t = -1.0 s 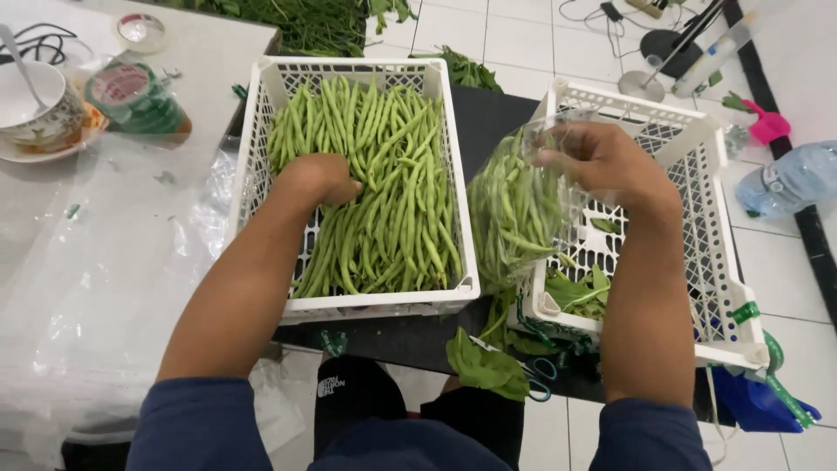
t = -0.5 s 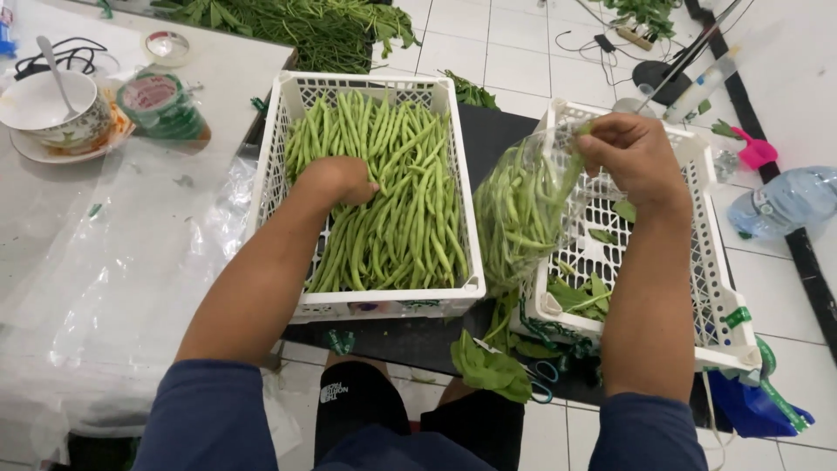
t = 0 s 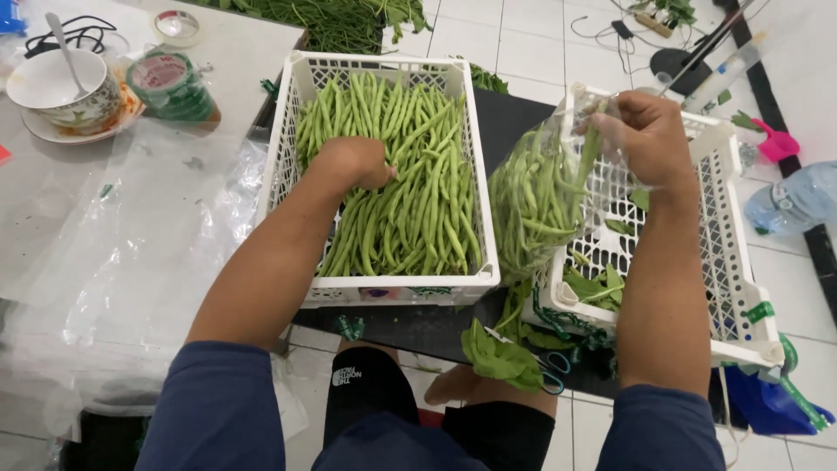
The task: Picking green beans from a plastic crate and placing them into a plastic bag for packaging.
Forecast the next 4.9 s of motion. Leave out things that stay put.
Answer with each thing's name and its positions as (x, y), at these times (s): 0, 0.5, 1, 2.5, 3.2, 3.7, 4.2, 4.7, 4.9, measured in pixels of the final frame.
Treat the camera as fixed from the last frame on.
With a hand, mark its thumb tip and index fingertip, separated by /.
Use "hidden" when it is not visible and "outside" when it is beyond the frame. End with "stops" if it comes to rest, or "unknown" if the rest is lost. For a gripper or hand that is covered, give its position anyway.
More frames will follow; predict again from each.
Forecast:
small bunch of green beans: hidden hidden hidden hidden hidden hidden hidden (607, 135) (704, 73)
left hand: (398, 173)/(369, 165) (403, 172)/(369, 164) (401, 159)/(368, 173) (408, 172)/(375, 187) (407, 175)/(375, 185) (407, 172)/(376, 182) (407, 175)/(374, 185) (415, 168)/(378, 179) (424, 155)/(389, 166)
right hand: (596, 118)/(590, 123) (593, 114)/(578, 119) (580, 130)/(566, 150) (564, 133)/(566, 136) (553, 138)/(566, 131) (560, 137)/(558, 129) (560, 166)/(569, 170) (610, 134)/(594, 141) (722, 54)/(717, 51)

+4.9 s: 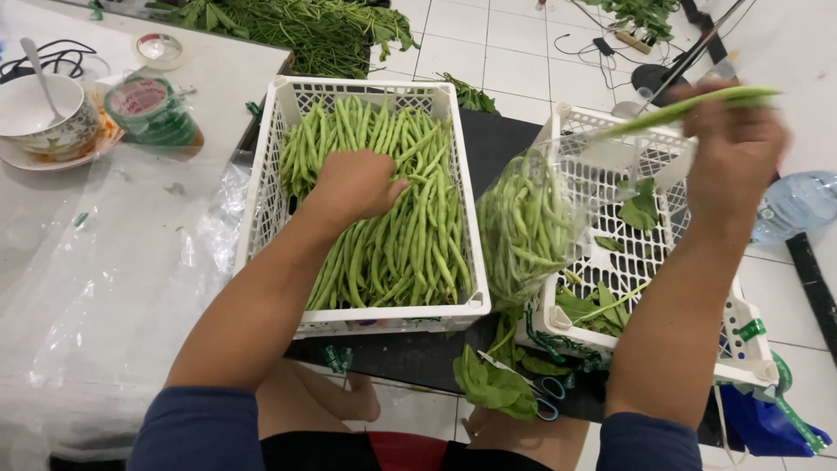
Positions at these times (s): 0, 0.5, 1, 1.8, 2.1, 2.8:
small bunch of green beans: (687, 109) (570, 133) (538, 177) hidden hidden hidden
left hand: (409, 186)/(375, 198) (481, 214)/(488, 199) (498, 211)/(506, 211) (409, 219)/(418, 217) (375, 233)/(387, 191) (359, 254)/(332, 246)
right hand: (703, 91)/(698, 88) (579, 134)/(586, 119) (523, 190)/(525, 164) (536, 189)/(528, 186) (515, 186)/(516, 186) (510, 186)/(519, 191)

